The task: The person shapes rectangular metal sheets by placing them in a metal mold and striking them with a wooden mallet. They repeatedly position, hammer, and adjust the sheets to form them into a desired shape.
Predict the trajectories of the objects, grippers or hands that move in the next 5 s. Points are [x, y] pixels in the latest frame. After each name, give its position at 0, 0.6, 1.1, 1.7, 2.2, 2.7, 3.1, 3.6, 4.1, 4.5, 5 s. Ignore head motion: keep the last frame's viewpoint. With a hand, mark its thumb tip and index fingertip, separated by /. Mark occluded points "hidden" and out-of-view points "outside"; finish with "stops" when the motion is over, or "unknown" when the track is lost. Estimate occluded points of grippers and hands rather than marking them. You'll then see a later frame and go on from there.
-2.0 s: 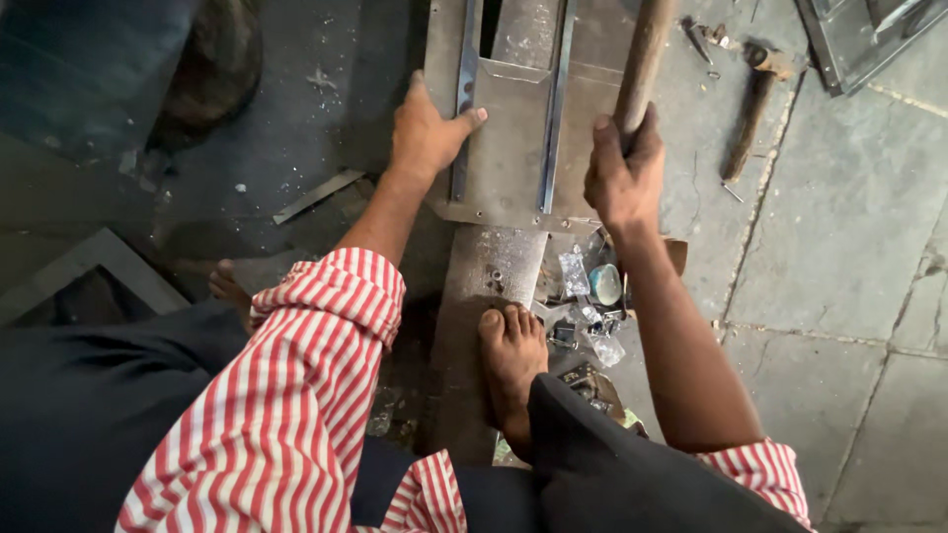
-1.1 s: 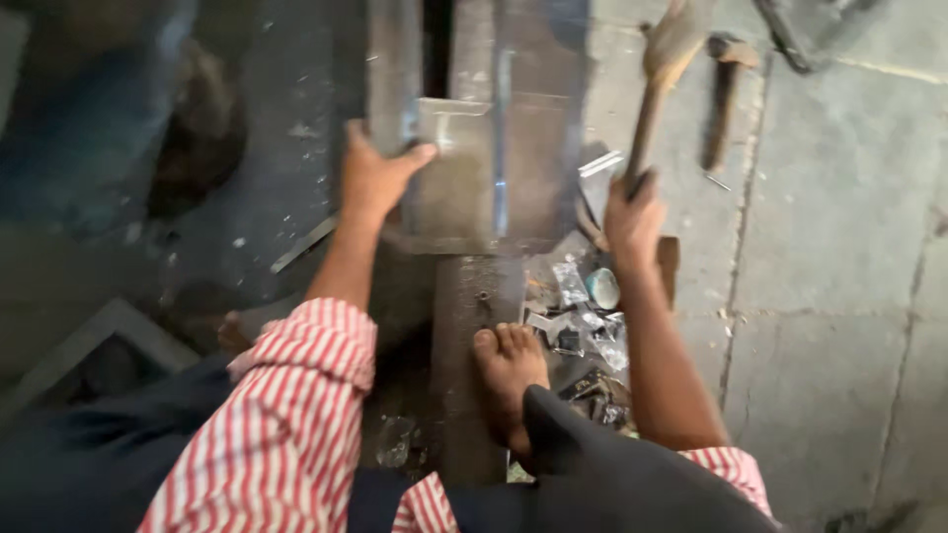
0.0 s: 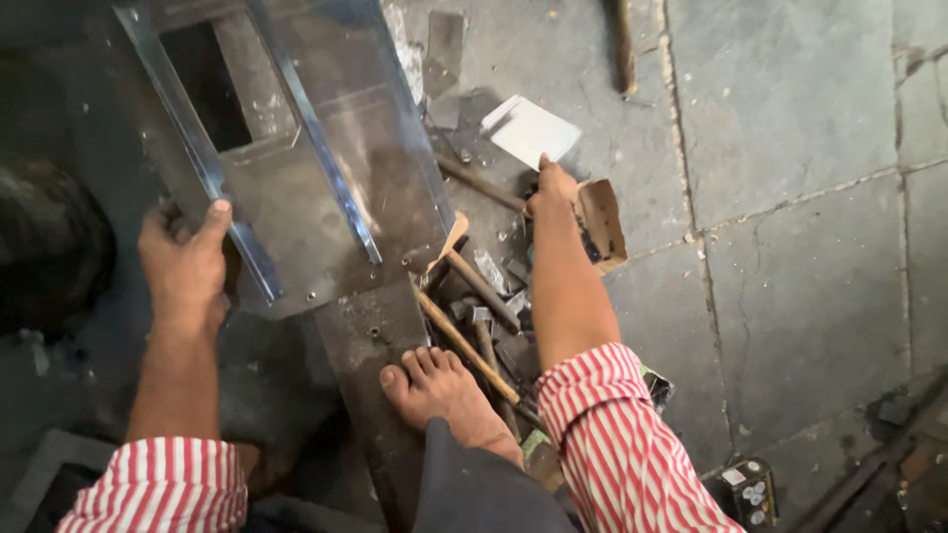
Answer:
large metal panel with rails and opening: [281, 133] [328, 180] [295, 190] [193, 193] [193, 193] [193, 193] [193, 193] [283, 182] [287, 172] [297, 174] [313, 164]
small metal plate with curled handle: [532, 132] [370, 180] [328, 167] [367, 214] [388, 222] [334, 220] [345, 182] [316, 175] [319, 184] [324, 186] [313, 182]
left hand: [223, 210]/[191, 195] [255, 206]/[251, 197] [242, 171]/[221, 155] [344, 202]/[297, 197] [363, 212]/[318, 193] [300, 194]/[288, 173] [268, 169]/[240, 153] [257, 160]/[265, 179] [245, 165]/[256, 185] [297, 182]/[263, 194] [243, 171]/[269, 197]
right hand: [542, 159]/[543, 163] [419, 135]/[411, 115] [354, 231]/[351, 199] [436, 167]/[446, 187] [459, 191]/[473, 223] [416, 232]/[394, 203] [398, 228]/[386, 191] [365, 243]/[343, 223] [369, 245]/[330, 218] [370, 254]/[320, 215] [334, 254]/[319, 212]

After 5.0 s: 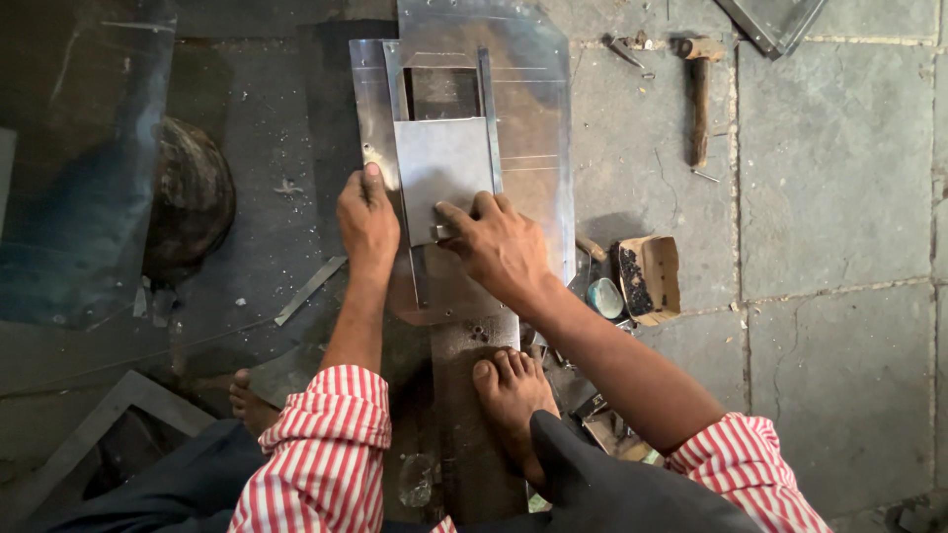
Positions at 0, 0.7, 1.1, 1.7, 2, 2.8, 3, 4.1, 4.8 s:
large metal panel with rails and opening: [467, 160] [459, 158] [462, 152] [423, 106] stops
small metal plate with curled handle: [444, 178] [436, 176] [437, 160] [445, 184] [399, 136] [283, 213] [270, 222] [292, 234] [295, 211]
long metal shears: hidden hidden hidden hidden hidden hidden hidden [571, 414] [588, 428]
left hand: [375, 161]/[382, 188] [404, 183]/[378, 185] [364, 170]/[385, 177] [346, 142]/[369, 146] [377, 171]/[368, 140] unknown
right hand: [445, 243]/[439, 205] [439, 249]/[435, 209] [445, 236]/[440, 203] [528, 224]/[487, 220] [606, 164]/[605, 149] [553, 332]/[568, 313] [554, 324]/[570, 308] [479, 349]/[488, 327] [463, 345]/[467, 330]

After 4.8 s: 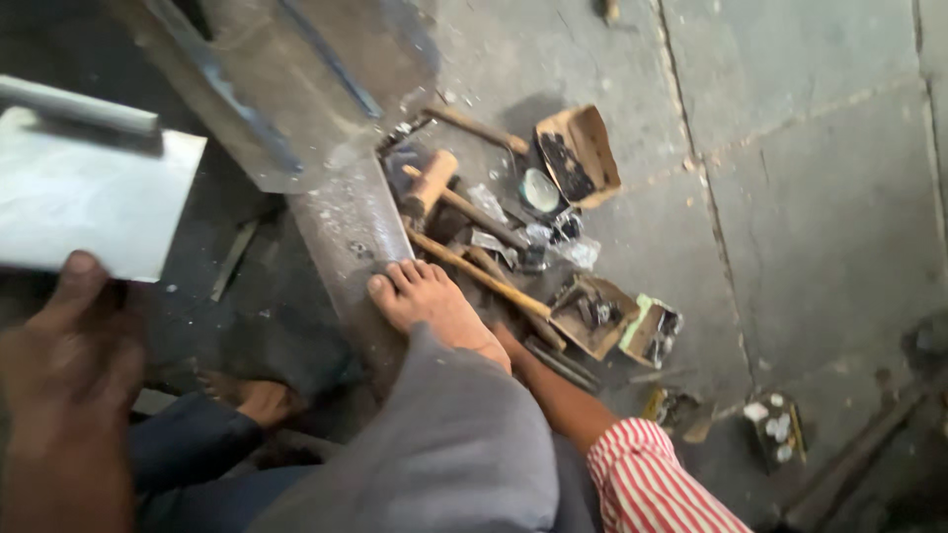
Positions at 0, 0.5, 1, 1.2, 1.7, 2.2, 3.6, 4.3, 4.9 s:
small metal plate with curled handle: [89, 185] outside [30, 159] [39, 170] outside outside outside outside outside
long metal shears: [557, 361] [488, 273] [331, 70] [315, 72] [245, 103] [217, 144] [218, 128] [242, 133] [241, 108]
left hand: [92, 255]/[84, 210] [63, 212]/[21, 175] [10, 187]/[11, 172] [10, 192]/[11, 170] [6, 164]/outside outside outside outside outside
right hand: [413, 304]/[413, 287] [396, 303]/[394, 286] [362, 196]/[378, 187] [330, 206]/[355, 192] [340, 219]/[331, 203] [345, 267]/[327, 232] [336, 276]/[354, 281] [348, 265]/[364, 271] [340, 252]/[356, 263]

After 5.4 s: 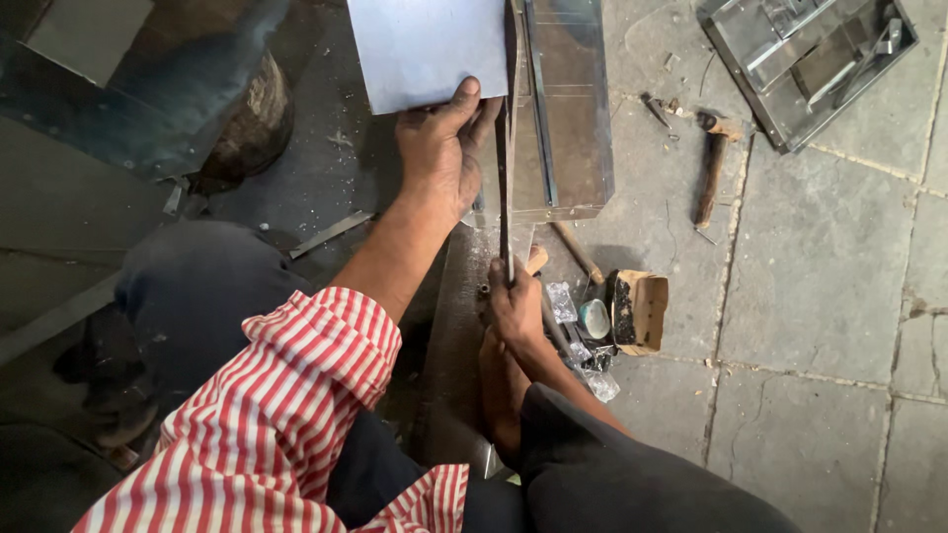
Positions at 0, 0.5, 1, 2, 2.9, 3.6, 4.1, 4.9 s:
large metal panel with rails and opening: [536, 96] [536, 96] [536, 96] [527, 107] [510, 106] [510, 108] [519, 107] [520, 116]
small metal plate with curled handle: [430, 44] [440, 50] [456, 51] [516, 134] [500, 87] [505, 67] [512, 65] [516, 67]
long metal shears: [508, 141] [517, 133] [513, 146] [435, 228] stops
left hand: [475, 84]/[449, 68] [483, 101]/[458, 84] [471, 124]/[458, 108] [433, 81]/[417, 90] [433, 88]/[431, 106] [436, 86]/[425, 104] [435, 83]/[431, 102] [440, 90]/[432, 105]
right hand: [494, 261]/[489, 280] [499, 260]/[495, 273] [491, 247]/[488, 245] [537, 187]/[534, 163] [487, 161]/[486, 130] [502, 147]/[493, 117] [510, 134]/[497, 110] [508, 134]/[498, 114]

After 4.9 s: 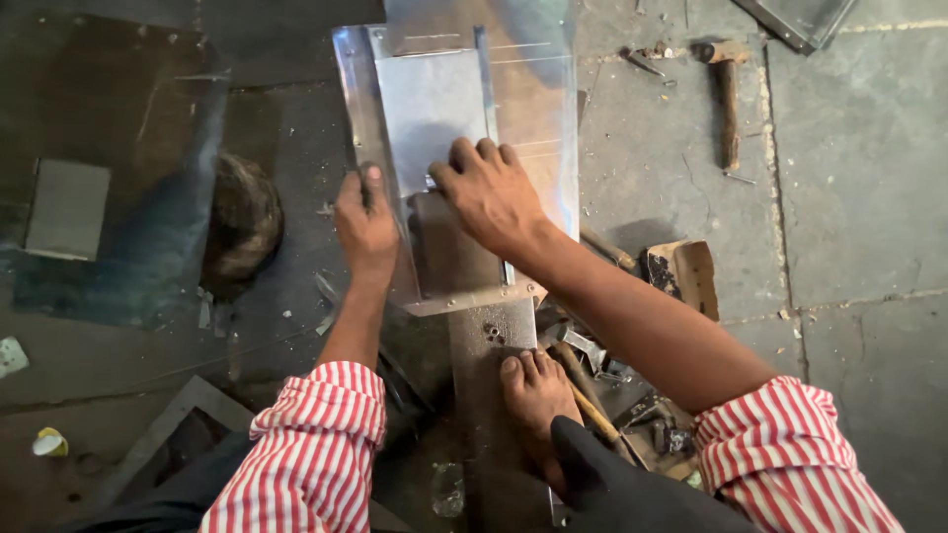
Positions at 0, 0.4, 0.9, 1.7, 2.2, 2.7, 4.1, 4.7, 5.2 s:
wooden mallet: [556, 315] [556, 315] [556, 315] [556, 315] [556, 315] hidden [554, 227] [497, 227] [479, 180]
large metal panel with rails and opening: [467, 152] [429, 151] [438, 146] [446, 139] [427, 156] [377, 114] [356, 170] [358, 190] [367, 183]
small metal plate with curled handle: [436, 118] [433, 215] [431, 212] [412, 113] [434, 115] [419, 106] [408, 173] stops
left hand: [371, 167]/[372, 179] [348, 172]/[353, 181] [349, 165]/[357, 171] [372, 161]/[358, 165] [370, 138]/[310, 81] [323, 191]/[327, 210] [389, 199]/[276, 190] [386, 192]/[276, 185] [390, 189]/[277, 177]
right hand: [452, 189]/[436, 171] [465, 272]/[440, 250] [456, 278]/[436, 252] [435, 193]/[415, 173] outside [545, 150]/[519, 154] [552, 302]/[555, 305] [506, 303]/[513, 324] [491, 249]/[502, 284]

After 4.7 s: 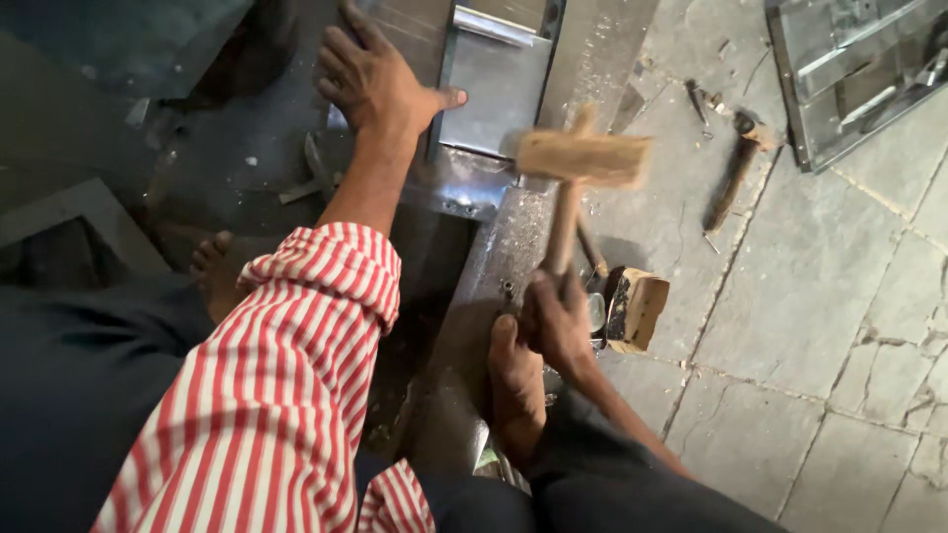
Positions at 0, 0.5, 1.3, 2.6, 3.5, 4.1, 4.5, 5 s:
wooden mallet: [572, 192] [594, 138] [657, 62] [668, 18] [668, 66] [646, 128] [613, 134] [584, 188]
large metal panel with rails and opening: [437, 67] [451, 66] [457, 63] [472, 65] [463, 71] [461, 71] [461, 63] [459, 60]
small metal plate with curled handle: [495, 84] [498, 87] [504, 90] [515, 92] [510, 93] [512, 85] stops
left hand: [462, 88]/outside [467, 87]/outside [469, 90]/outside [474, 97]/outside [475, 90]/outside [473, 87]/[383, 2] [474, 77]/[390, 2] [469, 75]/[383, 2]
right hand: [544, 269]/[540, 292] [566, 212]/[555, 250] [599, 139]/[593, 168] [625, 62]/[638, 66] [616, 149]/[621, 161] [585, 216]/[588, 223] [577, 238]/[591, 237] [556, 283]/[582, 261]

